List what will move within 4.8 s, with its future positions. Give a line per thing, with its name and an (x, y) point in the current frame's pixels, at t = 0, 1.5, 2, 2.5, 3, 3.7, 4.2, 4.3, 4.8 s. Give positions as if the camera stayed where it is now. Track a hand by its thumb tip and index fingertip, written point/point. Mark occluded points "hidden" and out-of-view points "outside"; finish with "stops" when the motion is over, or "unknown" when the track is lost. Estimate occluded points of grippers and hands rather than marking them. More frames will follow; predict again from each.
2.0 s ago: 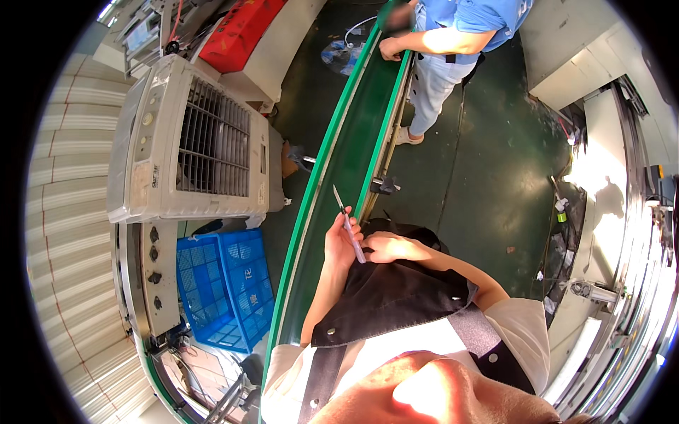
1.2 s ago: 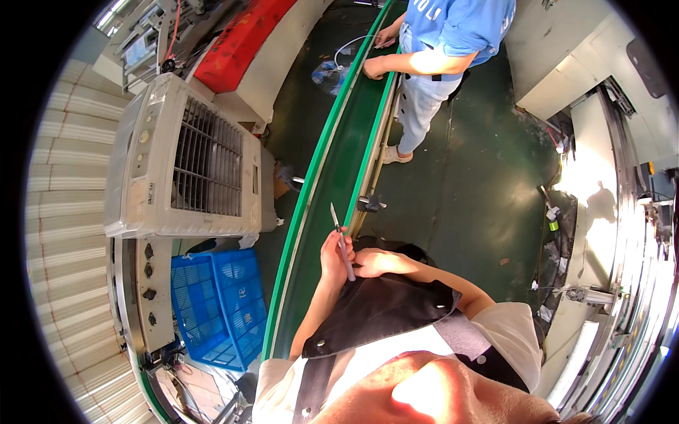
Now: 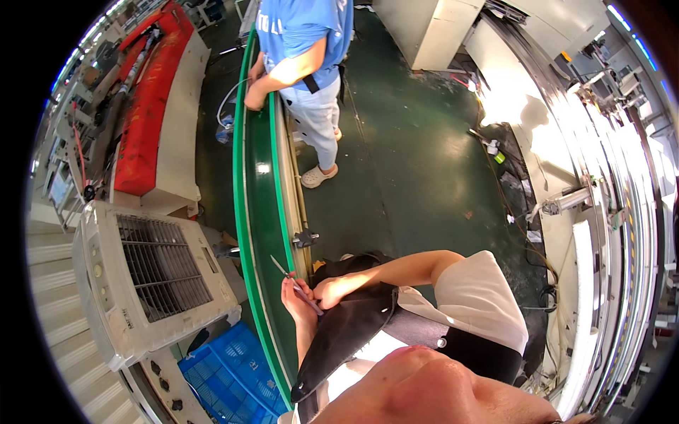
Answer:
light purple utility knife: (298, 288) (301, 277) (301, 279) (302, 277) stops
left hand: (287, 279)/(293, 272) (285, 271)/(304, 269) (284, 271)/(303, 268) (284, 270)/(305, 271) (286, 268)/(305, 268) (292, 267)/(307, 265) stops
right hand: (321, 310)/(320, 305) (326, 298)/(328, 302) (325, 301)/(331, 302) (325, 300)/(331, 300) (326, 299)/(330, 298) stops

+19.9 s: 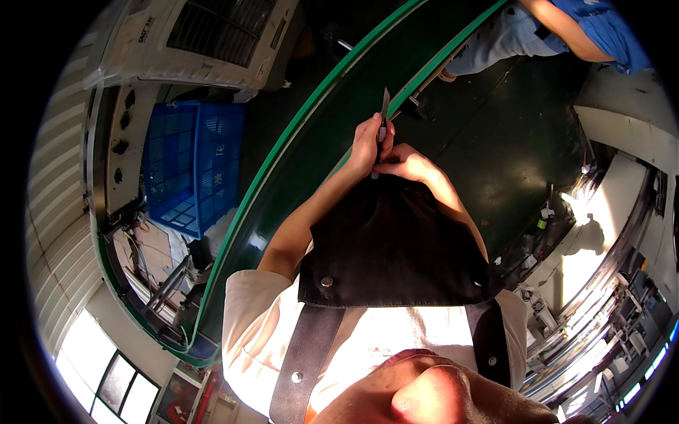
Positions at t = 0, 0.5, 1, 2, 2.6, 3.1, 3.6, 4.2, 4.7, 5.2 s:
light purple utility knife: (381, 134) hidden hidden hidden (384, 133) (390, 130) (395, 128) (395, 129) (395, 127) (393, 134)

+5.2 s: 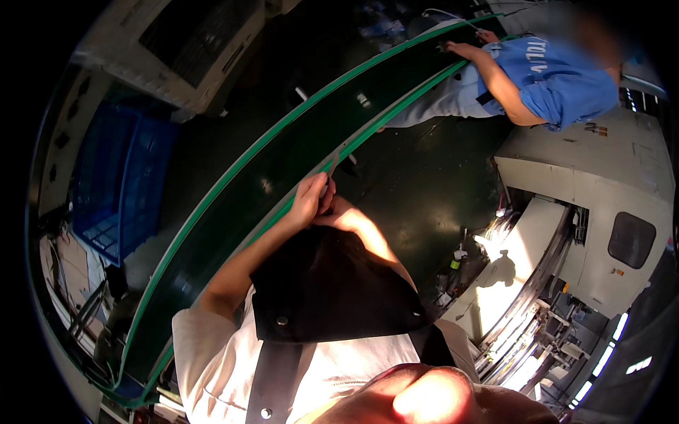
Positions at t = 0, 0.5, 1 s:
light purple utility knife: (326, 185) (311, 185) (311, 183)
left hand: (322, 172)/(331, 191) (307, 169)/(317, 188) (309, 165)/(317, 183)

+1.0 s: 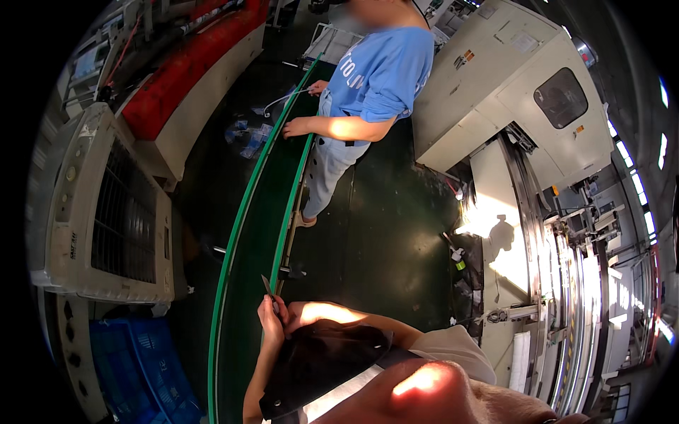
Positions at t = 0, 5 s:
right hand: (288, 335)/(288, 334) (295, 311)/(295, 309)

